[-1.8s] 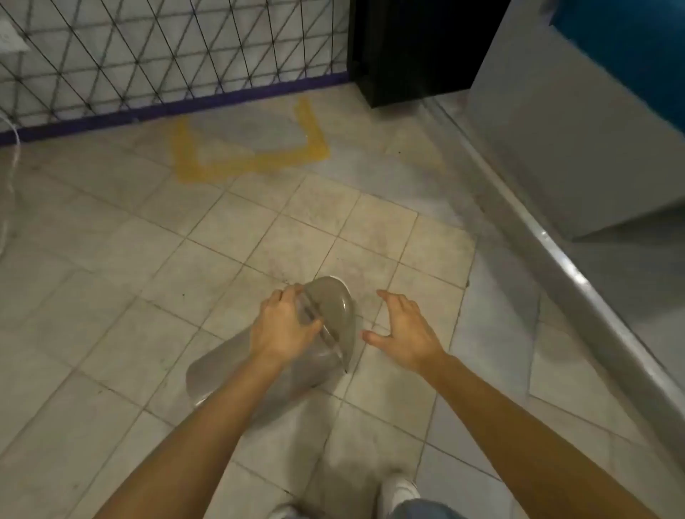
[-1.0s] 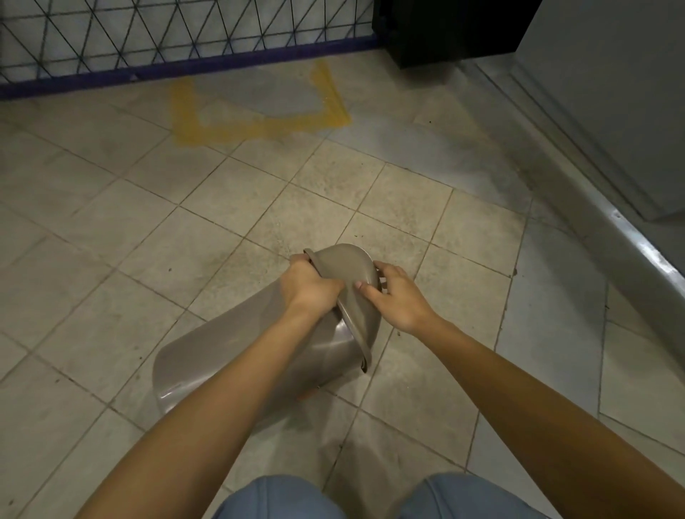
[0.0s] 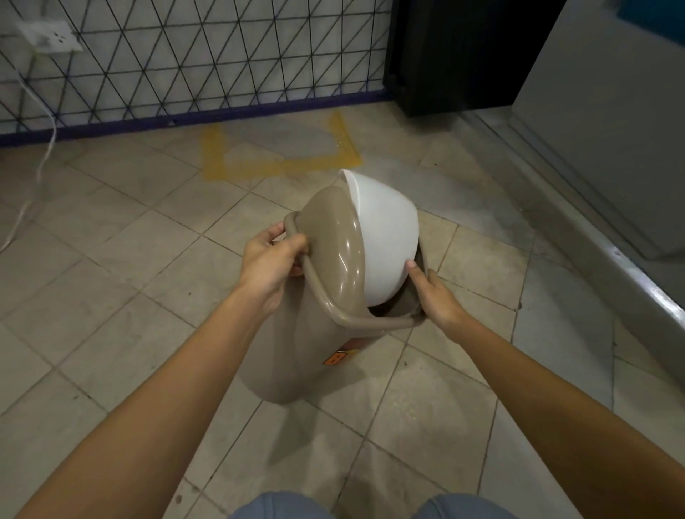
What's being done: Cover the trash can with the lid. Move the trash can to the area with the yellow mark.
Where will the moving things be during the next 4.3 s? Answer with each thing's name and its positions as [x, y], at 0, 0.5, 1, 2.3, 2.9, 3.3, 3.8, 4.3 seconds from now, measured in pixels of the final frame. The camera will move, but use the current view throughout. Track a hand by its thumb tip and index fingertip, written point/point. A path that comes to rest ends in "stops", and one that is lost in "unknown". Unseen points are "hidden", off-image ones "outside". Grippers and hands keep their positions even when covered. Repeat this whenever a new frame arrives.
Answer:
beige trash can with white swing lid: [332, 289] [339, 272] [332, 274] [317, 247] [297, 205] [295, 185] [295, 155] [284, 127]
left hand: [304, 249]/[299, 225] [275, 256]/[282, 234] [260, 269]/[265, 245] [304, 305]/[248, 232] [289, 255]/[238, 190] [286, 233]/[237, 168] [283, 199]/[240, 148] [273, 166]/[237, 119]
right hand: [407, 256]/[418, 267] [389, 241]/[404, 240] [371, 259]/[395, 241] [334, 292]/[379, 203] [312, 245]/[357, 173] [306, 224]/[347, 159] [309, 190]/[346, 133] [296, 159]/[334, 110]

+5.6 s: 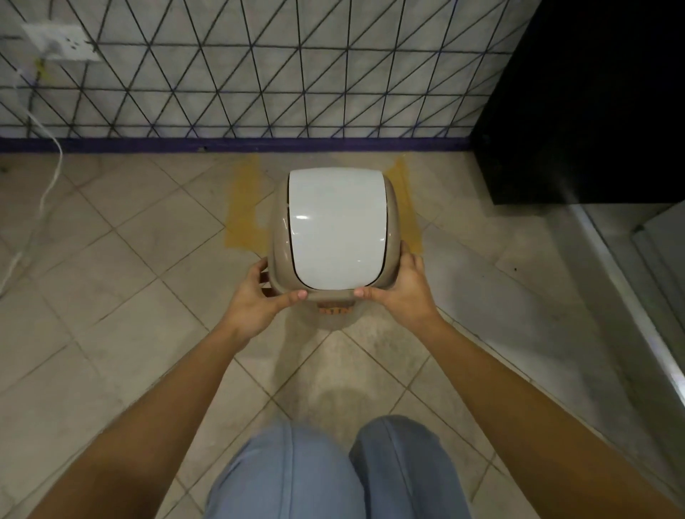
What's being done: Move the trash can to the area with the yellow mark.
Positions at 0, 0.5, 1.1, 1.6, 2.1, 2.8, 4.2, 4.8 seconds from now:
beige trash can with white swing lid: [335, 244] [330, 207] [328, 172] [329, 162] [329, 149] [327, 123] [325, 92] [323, 88]
left hand: [306, 291]/[274, 256] [303, 250]/[276, 206] [303, 214]/[280, 159] [307, 200]/[277, 151] [307, 191]/[278, 138] [303, 160]/[282, 104] [300, 115]/[282, 78] [305, 114]/[287, 62]
right hand: [350, 292]/[395, 237] [343, 253]/[382, 203] [335, 223]/[385, 153] [340, 208]/[382, 140] [342, 193]/[381, 128] [342, 160]/[376, 101] [338, 120]/[369, 71] [337, 120]/[365, 64]

